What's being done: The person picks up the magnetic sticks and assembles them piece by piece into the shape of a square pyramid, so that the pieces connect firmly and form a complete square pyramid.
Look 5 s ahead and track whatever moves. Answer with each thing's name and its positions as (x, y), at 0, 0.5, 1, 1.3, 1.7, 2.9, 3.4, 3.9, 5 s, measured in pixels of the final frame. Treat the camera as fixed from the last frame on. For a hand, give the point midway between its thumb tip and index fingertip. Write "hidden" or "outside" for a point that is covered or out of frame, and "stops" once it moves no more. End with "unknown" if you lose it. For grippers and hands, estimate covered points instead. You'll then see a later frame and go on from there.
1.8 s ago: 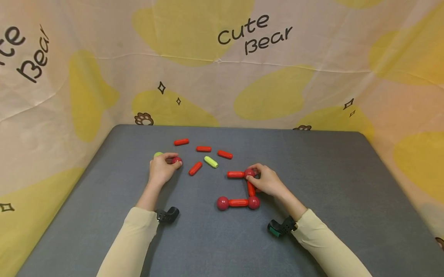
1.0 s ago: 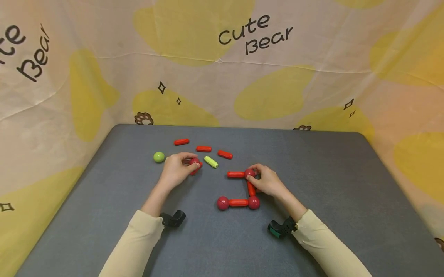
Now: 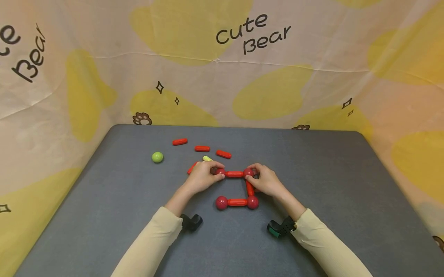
red magnetic stick: (193, 168) (193, 168) (193, 168) (193, 168) (193, 168) (194, 167) (201, 176) (210, 181) (219, 184)
left hand: (221, 172) (222, 173) (222, 173) (207, 162) (192, 157) (193, 167) (199, 175) (210, 182) (217, 183)

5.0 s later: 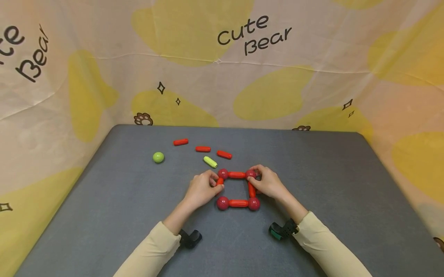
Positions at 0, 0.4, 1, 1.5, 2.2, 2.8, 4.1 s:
left hand: (218, 183) (221, 184) (221, 186) (221, 186) (216, 177) (206, 160) (212, 165)

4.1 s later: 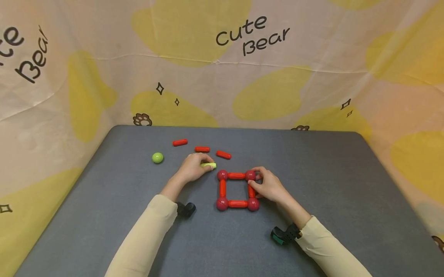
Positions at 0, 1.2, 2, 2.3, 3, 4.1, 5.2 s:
red magnetic ball: (223, 175) (223, 175) (223, 175) (223, 175) (223, 175) (217, 187) (218, 189)
red magnetic stick: (223, 189) (223, 189) (223, 189) (223, 189) (223, 185) (229, 197) (230, 198)
lime green magnetic stick: (209, 165) (224, 188) (224, 194) (224, 195) (223, 195) (242, 199) (243, 199)
left hand: (211, 166) (224, 189) (223, 197) (217, 190) (222, 171) (218, 187) (216, 160)
right hand: (248, 177) (248, 177) (248, 177) (250, 177) (250, 193) (254, 183) (255, 182)

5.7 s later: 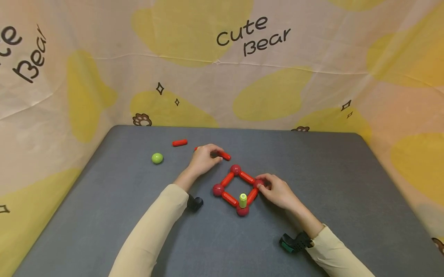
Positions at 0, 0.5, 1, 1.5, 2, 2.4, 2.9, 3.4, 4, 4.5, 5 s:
red magnetic ball: (218, 190) (218, 190) (218, 190) (218, 190) (218, 190) (218, 190) (218, 190) (219, 189) (221, 197) (222, 200) (223, 202)
lime green magnetic stick: (243, 201) (243, 201) (243, 201) (243, 201) (243, 201) (243, 201) (243, 201) (243, 200) (249, 197) (251, 191) (250, 189)
red magnetic stick: (224, 155) (224, 157) (223, 159) (224, 157) (222, 168) (221, 178) (222, 180) (222, 182) (223, 188) (224, 191) (224, 191)
left hand: (220, 155) (224, 156) (223, 159) (225, 159) (222, 171) (221, 180) (221, 183) (217, 189) (218, 196) stops
right hand: (254, 183) (254, 183) (254, 183) (254, 183) (254, 183) (254, 183) (254, 183) (255, 183) (251, 175) (243, 169) (243, 168)

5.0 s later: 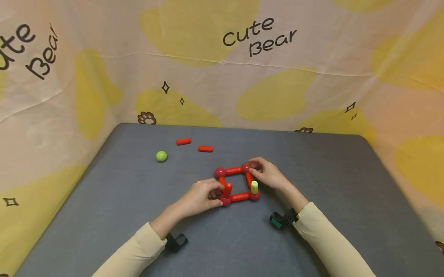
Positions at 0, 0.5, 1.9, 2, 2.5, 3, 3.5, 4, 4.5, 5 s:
red magnetic ball: (226, 201) (244, 210) stops
red magnetic stick: (240, 197) (260, 196) stops
lime green magnetic stick: (255, 187) (266, 182) stops
red magnetic stick: (228, 190) (245, 198) stops
red magnetic stick: (205, 148) (205, 148) (205, 148) (205, 148) (205, 148) (205, 148) (208, 148) (208, 148) (216, 148) (221, 159)
left hand: (221, 198) (217, 172) (217, 179) (214, 174) (204, 145) (205, 143) (206, 147) (207, 147) (214, 149) (220, 161)
right hand: (247, 167) (255, 188) (260, 187) stops

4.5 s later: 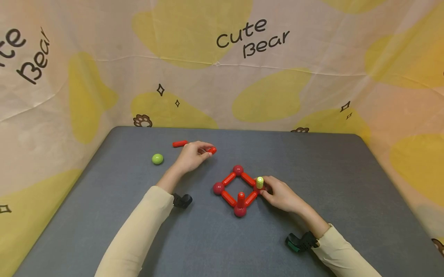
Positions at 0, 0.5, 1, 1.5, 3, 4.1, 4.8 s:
red magnetic ball: (240, 212) (240, 212) (240, 212) (240, 212) (249, 204) (256, 197) (256, 190)
red magnetic stick: (251, 199) (251, 199) (251, 199) (251, 199) (246, 188) (244, 184) (246, 180)
lime green magnetic stick: (259, 182) (259, 182) (259, 182) (259, 182) (248, 170) (243, 166) (242, 164)
red magnetic stick: (241, 200) (241, 200) (241, 200) (241, 200) (248, 193) (253, 188) (255, 183)
red magnetic stick: (210, 150) (216, 161) (219, 170) (220, 180) (218, 190) (227, 196) (231, 197)
left hand: (209, 151) (215, 162) (219, 173) (219, 180) (216, 198) (213, 176) (217, 179)
right hand: (256, 188) (256, 188) (256, 188) (256, 188) (248, 175) (254, 185) (252, 187)

